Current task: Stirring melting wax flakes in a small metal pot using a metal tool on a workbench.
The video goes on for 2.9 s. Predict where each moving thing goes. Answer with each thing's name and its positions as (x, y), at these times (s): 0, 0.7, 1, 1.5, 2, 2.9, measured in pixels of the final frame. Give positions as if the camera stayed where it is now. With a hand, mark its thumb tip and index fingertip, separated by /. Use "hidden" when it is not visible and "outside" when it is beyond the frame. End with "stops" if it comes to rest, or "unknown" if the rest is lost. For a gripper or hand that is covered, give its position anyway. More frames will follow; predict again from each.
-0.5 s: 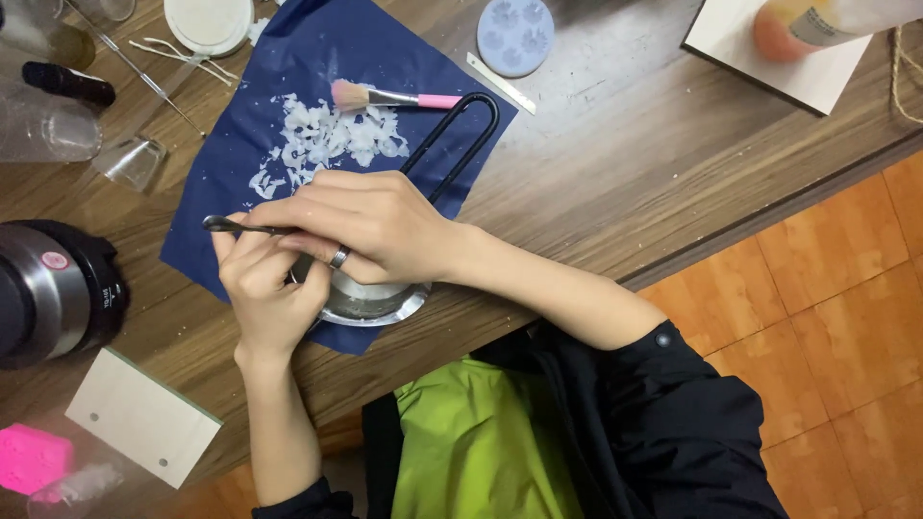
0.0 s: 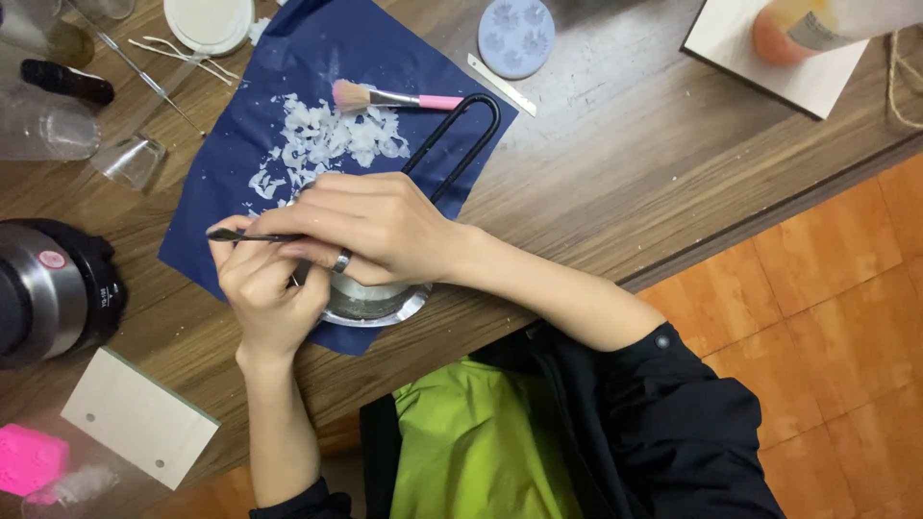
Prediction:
thin metal stirring tool: (271, 236) (307, 232) (321, 242) (348, 242) (296, 242) (305, 247)
left hand: (307, 247)/(313, 257) (330, 243)/(329, 245) (342, 244)/(335, 238) (288, 217)/(258, 182) (289, 240)/(280, 196) (332, 236)/(326, 231)
right hand: (283, 247)/(250, 226) (282, 252)/(274, 217) (319, 246)/(317, 227) (374, 109)/(387, 162) (275, 116)/(318, 170) (327, 158)/(327, 212)

